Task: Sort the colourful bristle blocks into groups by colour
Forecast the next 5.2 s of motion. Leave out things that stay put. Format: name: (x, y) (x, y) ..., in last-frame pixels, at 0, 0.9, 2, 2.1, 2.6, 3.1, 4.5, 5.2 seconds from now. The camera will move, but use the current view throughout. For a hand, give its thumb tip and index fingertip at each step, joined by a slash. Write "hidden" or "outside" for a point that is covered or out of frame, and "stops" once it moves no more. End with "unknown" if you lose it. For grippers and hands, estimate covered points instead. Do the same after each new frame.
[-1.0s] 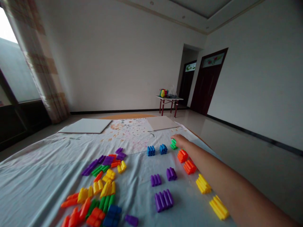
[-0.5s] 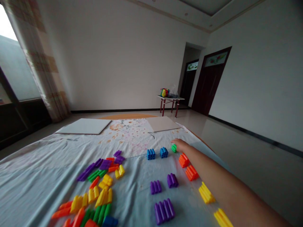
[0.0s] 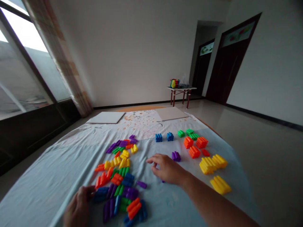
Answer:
small orange block: (134, 207) (134, 213) hidden hidden outside outside outside (127, 224)
purple three-prong block: (109, 209) (109, 209) (103, 216) (102, 219) (130, 203) (139, 197) (176, 154) (176, 154)
wide purple block: (131, 194) (131, 194) (131, 194) (131, 194) (131, 194) (131, 194) (131, 194) (132, 186)
small blue block: (128, 180) (130, 186) (141, 175) stops
right hand: (153, 167)/(145, 162) (121, 202)/(125, 182) (107, 224)/(108, 204) (108, 223)/(105, 203) (143, 202)/(129, 198) (139, 206)/(136, 184) outside/(137, 209) (127, 219)/(123, 201)

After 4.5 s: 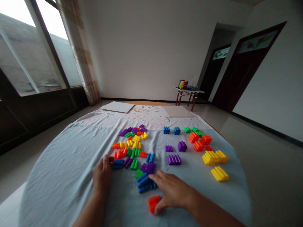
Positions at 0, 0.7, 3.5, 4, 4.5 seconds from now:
small orange block: (154, 204) (142, 185) (209, 147) stops
wide purple block: (148, 168) (146, 159) (143, 158) stops
right hand: (155, 214)/(148, 178) (141, 182)/(138, 170) (210, 145)/(210, 145) (215, 145)/(218, 150) (193, 137)/(190, 137)

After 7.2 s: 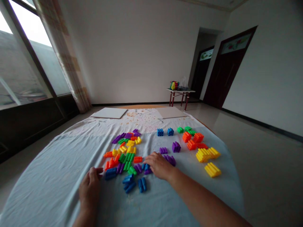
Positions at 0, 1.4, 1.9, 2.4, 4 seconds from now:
small blue block: (146, 166) (159, 151) (170, 129) stops
small green block: (132, 171) (132, 171) (132, 171) (132, 171) (155, 187)
right hand: (150, 166)/(143, 167) (162, 156)/(155, 147) (172, 130)/(168, 127) (169, 129)/(164, 125) (152, 180)/(157, 186)

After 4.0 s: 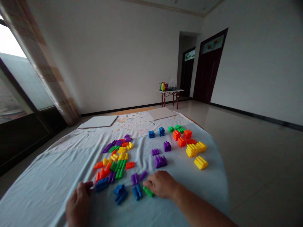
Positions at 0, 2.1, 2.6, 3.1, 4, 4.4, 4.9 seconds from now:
small green block: (148, 190) (181, 123) (179, 128) stops
purple two-prong block: (135, 179) (135, 179) (135, 179) (135, 179) (136, 183) (135, 183) (163, 152)
right hand: (144, 184)/(151, 189) (180, 123)/(182, 121) (181, 130)/(180, 128) (159, 135)/(157, 132) (136, 181)/(132, 176) (136, 185)/(132, 180) (163, 155)/(163, 146)

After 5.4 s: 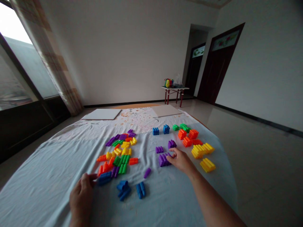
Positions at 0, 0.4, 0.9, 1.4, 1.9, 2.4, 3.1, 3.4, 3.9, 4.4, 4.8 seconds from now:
orange two-prong block: (134, 161) (134, 161) (134, 161) (134, 161) (151, 167) stops
dark purple block: (115, 172) (115, 172) (115, 172) (119, 173) (124, 174) (123, 181) stops
long purple block: (111, 142) (111, 142) (111, 142) (111, 142) (111, 142) (111, 142) (111, 142) (111, 142) (111, 142) (106, 151) (114, 166)
left hand: (87, 175)/(94, 177) (87, 174)/(96, 177) (87, 175)/(96, 177) (86, 176)/(96, 179) (86, 175)/(96, 178) (86, 176)/(96, 179) (87, 177)/(98, 182) (88, 176)/(98, 181) (85, 176)/(97, 180) (86, 177)/(97, 180) (108, 174)/(107, 167)
right hand: (168, 156)/(169, 150) (168, 154)/(165, 150) (141, 184)/(133, 183) (116, 179)/(109, 178) (121, 180)/(121, 175) (120, 170)/(122, 166) (115, 138)/(122, 134) (115, 148)/(118, 144) (108, 153)/(112, 151) (105, 155)/(105, 150) (111, 174)/(106, 167)

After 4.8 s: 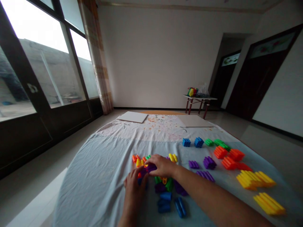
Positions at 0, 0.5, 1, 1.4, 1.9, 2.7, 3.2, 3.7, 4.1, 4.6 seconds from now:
long purple block: (151, 168) (166, 165) (165, 166) (165, 174) (181, 185) (177, 190) (178, 192) (179, 206) (179, 211) (179, 211)
left hand: (147, 174)/(144, 168) (139, 172)/(139, 170) (136, 172)/(138, 171) (152, 179)/(150, 168) (157, 183)/(152, 173) (135, 171)/(136, 172) (137, 170)/(137, 172) (138, 172)/(138, 174) (134, 173)/(136, 173) (132, 171)/(133, 170)
right hand: (150, 176)/(145, 167) (171, 157)/(166, 151) (167, 168)/(163, 162) (167, 179)/(160, 169) (177, 188)/(171, 177) (176, 197)/(172, 186) (178, 198)/(171, 183) (179, 199)/(172, 193) (187, 192)/(173, 184) (184, 196)/(176, 187)

